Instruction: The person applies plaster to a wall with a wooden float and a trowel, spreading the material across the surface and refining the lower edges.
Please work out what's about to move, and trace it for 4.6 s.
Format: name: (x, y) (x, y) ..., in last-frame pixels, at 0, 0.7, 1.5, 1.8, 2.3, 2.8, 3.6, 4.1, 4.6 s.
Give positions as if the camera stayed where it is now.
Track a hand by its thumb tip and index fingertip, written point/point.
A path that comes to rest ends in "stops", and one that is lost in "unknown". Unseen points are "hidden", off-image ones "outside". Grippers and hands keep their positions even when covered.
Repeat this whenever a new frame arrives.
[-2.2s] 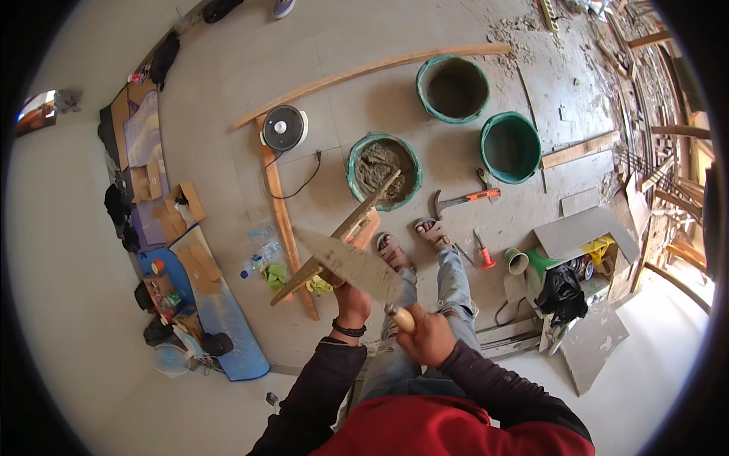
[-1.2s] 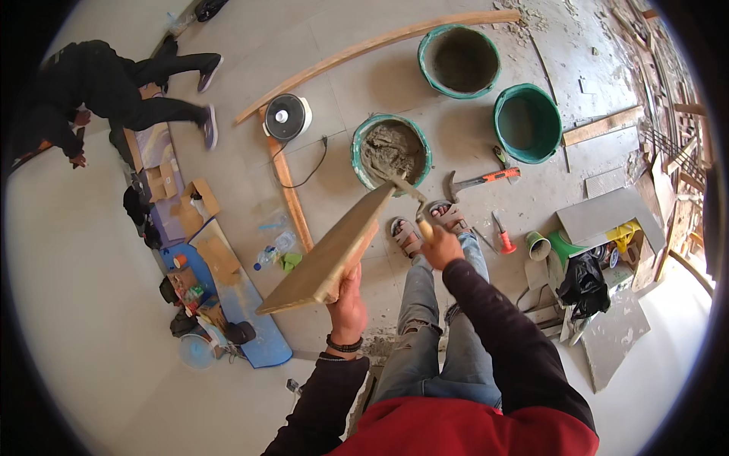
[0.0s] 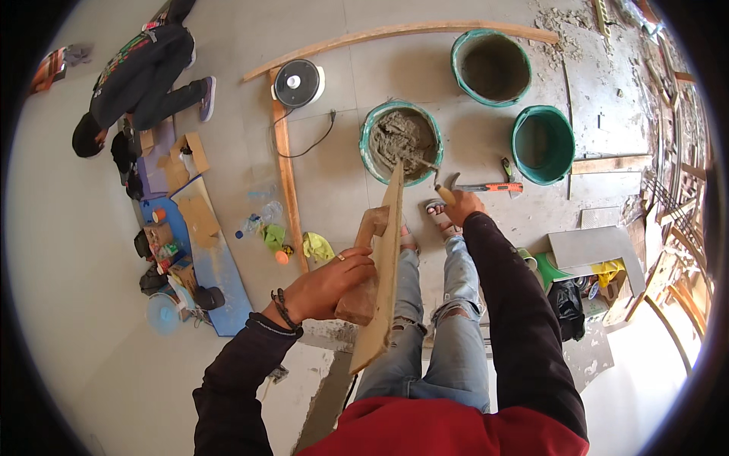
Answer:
wooden plastering float: (382, 268) (327, 258) (334, 242) (326, 252) (331, 244) (336, 242) (337, 236) (328, 245) (341, 203)
metal trowel with wooden handle: (428, 169) (444, 190) (446, 178) (416, 192) (425, 234) (393, 196) (412, 186) (402, 227) (498, 239)
left hand: (350, 303)/(377, 271) (310, 296)/(304, 273) (303, 291)/(300, 265) (313, 287)/(302, 265) (331, 265)/(322, 248) (352, 261)/(345, 246) (348, 261)/(340, 245) (339, 272)/(331, 255) (302, 239)/(310, 218)
right hand: (446, 207)/(453, 201) (450, 243)/(447, 234) (442, 223)/(450, 216) (445, 220)/(434, 236) (462, 263)/(454, 279) (413, 254)/(416, 239) (442, 232)/(444, 220) (434, 278)/(435, 261) (470, 281)/(471, 280)

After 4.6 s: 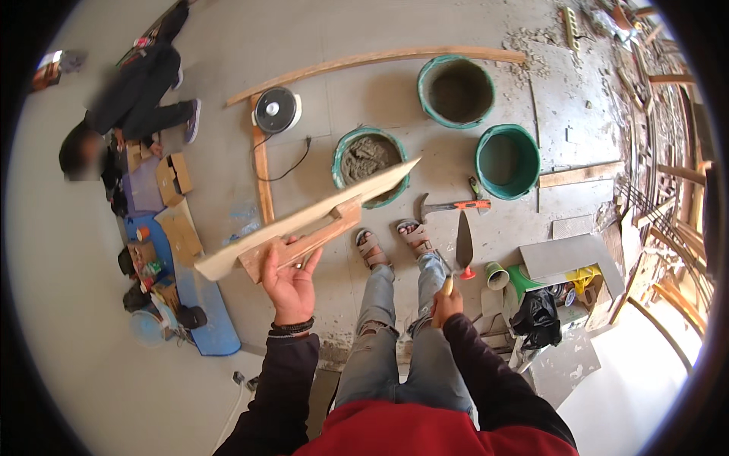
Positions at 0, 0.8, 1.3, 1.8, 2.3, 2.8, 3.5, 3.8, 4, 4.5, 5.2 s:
wooden plastering float: (310, 221) (469, 97) (457, 96) stops
metal trowel with wooden handle: (464, 253) (442, 260) (429, 264) (407, 253) (356, 291) (327, 322) (293, 322) (280, 324) (289, 337) (316, 345) (326, 347)
left hand: (275, 252)/(282, 234) (455, 121)/(480, 110) (399, 204)/(423, 200) (402, 378)/(395, 379) (379, 449)/(378, 450) (436, 450)/(447, 453) (359, 437)/(355, 444) (356, 434)/(352, 442) stops
right hand: (438, 294)/(439, 293) (419, 316)/(416, 309) (428, 297)/(429, 298) (428, 278)/(432, 277) (381, 295)/(385, 288) (333, 320)/(339, 317) (300, 319)/(301, 313) (281, 320)/(285, 315) (290, 333)/(291, 327) (315, 339)/(312, 335) (331, 339)/(327, 334)

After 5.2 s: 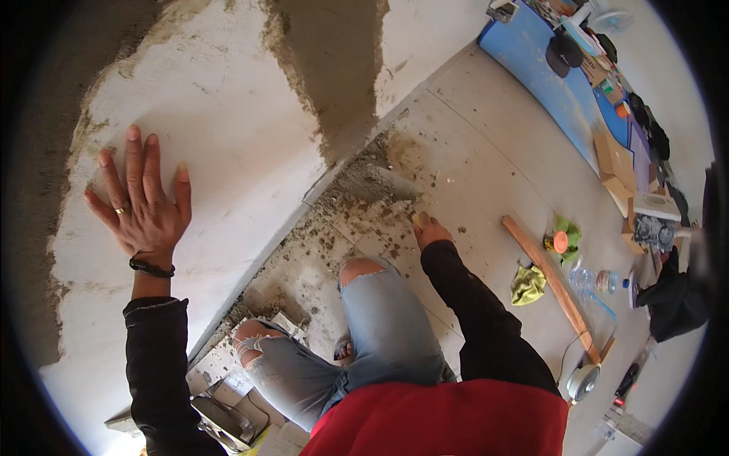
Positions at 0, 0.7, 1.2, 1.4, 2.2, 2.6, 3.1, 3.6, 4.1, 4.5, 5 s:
metal trowel with wooden handle: (403, 192) (423, 228) (409, 229) (389, 202) (378, 177) (404, 193) (515, 377) (512, 443) (508, 441) (526, 387) (463, 217)
left hand: (179, 166)/(150, 134) (179, 166)/(154, 132) (171, 165)/(149, 136) (176, 161)/(151, 132) (179, 168)/(153, 133) (176, 169)/(153, 130) (174, 191)/(134, 157) (171, 190)/(131, 150) (161, 228)/(118, 187) (153, 168)/(143, 138) (161, 175)/(145, 141)
right hand: (416, 225)/(425, 223) (419, 260)/(423, 264) (393, 262)/(398, 263) (375, 224)/(382, 230) (366, 189)/(365, 193) (413, 220)/(405, 224) (488, 399)/(486, 395) (491, 449)/(494, 450) (485, 444)/(491, 448) (490, 395)/(498, 396) (460, 236)/(463, 238)

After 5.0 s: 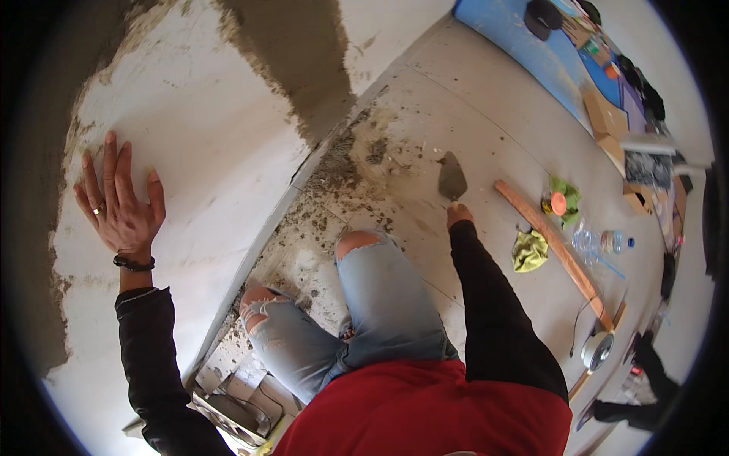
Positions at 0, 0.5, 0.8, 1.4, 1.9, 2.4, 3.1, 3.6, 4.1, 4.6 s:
metal trowel with wooden handle: (452, 186) (403, 138) (378, 149) (405, 185) (374, 202) (338, 260) (309, 245) (332, 224) (340, 217) (342, 200)
left hand: (144, 168)/(127, 140) (147, 173)/(125, 149) (152, 170)/(130, 148) (134, 180)/(114, 161) (130, 174)/(114, 154) (136, 162)/(121, 144) (137, 168)/(124, 149) (136, 165)/(121, 146) (140, 167)/(123, 148) (140, 172)/(125, 151)
right hand: (451, 205)/(455, 207) (404, 159)/(411, 161) (393, 164)/(399, 166) (420, 214)/(428, 208) (385, 235)/(392, 229) (378, 260)/(381, 251) (330, 258)/(337, 252) (355, 233)/(366, 229) (365, 228)/(373, 231) (367, 213)/(370, 222)

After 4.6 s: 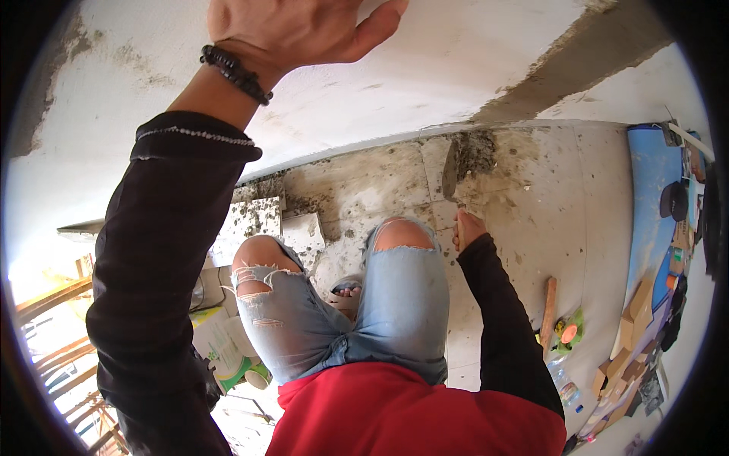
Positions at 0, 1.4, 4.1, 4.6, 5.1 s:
metal trowel with wooden handle: (451, 182) (459, 187) (405, 455) (394, 443) (376, 413)
left hand: outside outside outside (403, 6)/outside outside
right hand: (460, 213)/(456, 222) (472, 222)/(471, 229) (391, 446)/(390, 449) (382, 419)/(377, 421) (364, 397)/(367, 404)

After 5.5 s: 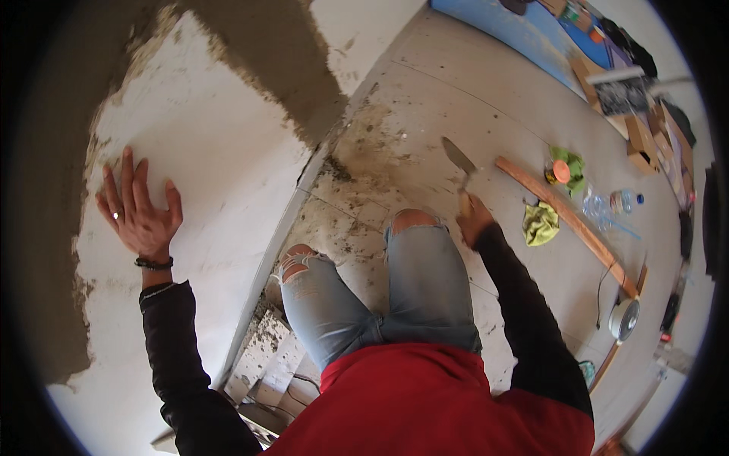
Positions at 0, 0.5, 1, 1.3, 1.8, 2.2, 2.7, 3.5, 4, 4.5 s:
metal trowel with wooden handle: (465, 166) (351, 105) (364, 108) (344, 125) (344, 135) (350, 123) (405, 116) (384, 134) (231, 147) (292, 174)
right hand: (461, 217)/(467, 196) (376, 116)/(380, 111) (380, 129)/(383, 125) (365, 141)/(367, 137) (356, 158)/(361, 155) (352, 158)/(361, 155) (407, 150)/(410, 137) (374, 178)/(375, 170) (255, 190)/(256, 188) (292, 198)/(294, 202)

